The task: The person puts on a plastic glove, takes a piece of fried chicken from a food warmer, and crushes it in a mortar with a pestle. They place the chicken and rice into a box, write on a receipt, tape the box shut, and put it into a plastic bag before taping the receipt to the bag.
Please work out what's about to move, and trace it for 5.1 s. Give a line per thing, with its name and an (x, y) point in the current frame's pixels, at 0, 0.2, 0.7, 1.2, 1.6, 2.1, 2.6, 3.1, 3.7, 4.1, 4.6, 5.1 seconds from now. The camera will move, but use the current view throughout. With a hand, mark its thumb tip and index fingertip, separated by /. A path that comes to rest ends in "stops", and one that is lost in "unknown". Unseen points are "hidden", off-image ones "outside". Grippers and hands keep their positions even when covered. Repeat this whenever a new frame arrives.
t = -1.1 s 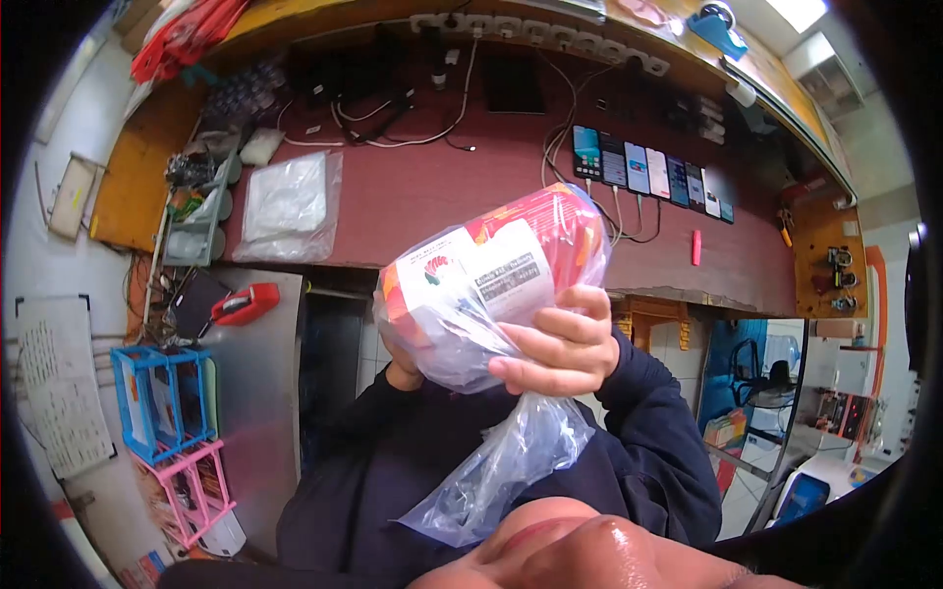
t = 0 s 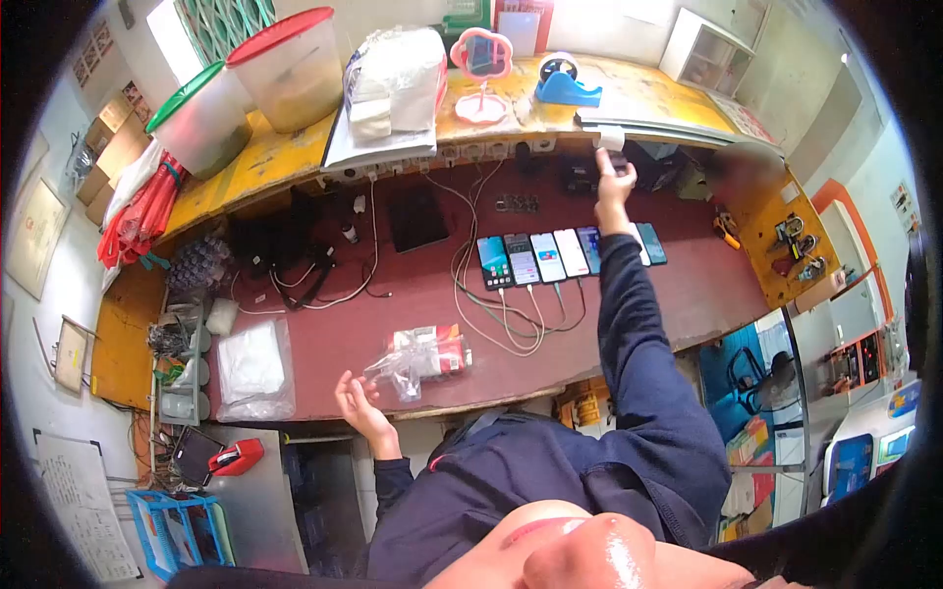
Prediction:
white paper receipt: (610, 140) (593, 141) (458, 306) (471, 349) (489, 201) (533, 133) (529, 151) (466, 282) (441, 348) stops
strip of clear tape: hidden hidden hidden hidden hidden hidden (609, 85) (567, 159) (505, 266) (466, 331) (423, 329) (441, 345)
left hand: (350, 382)/(348, 372) (382, 372)/(380, 363) (435, 292)/(435, 268) (432, 345)/(435, 330) (507, 201)/(511, 195) (559, 98)/(557, 92) (565, 108)/(565, 106) (458, 260)/(473, 253) (448, 366)/(438, 339) stops
right hand: (599, 152)/(628, 161) (597, 149)/(597, 149) (508, 290)/(499, 278) (574, 89)/(579, 71) (574, 69)/(575, 75) (594, 70)/(599, 77) (615, 77)/(618, 81) (481, 299)/(484, 241) (465, 360)/(479, 326) (467, 328)/(465, 330) (428, 331)/(421, 326) (444, 359)/(454, 340)

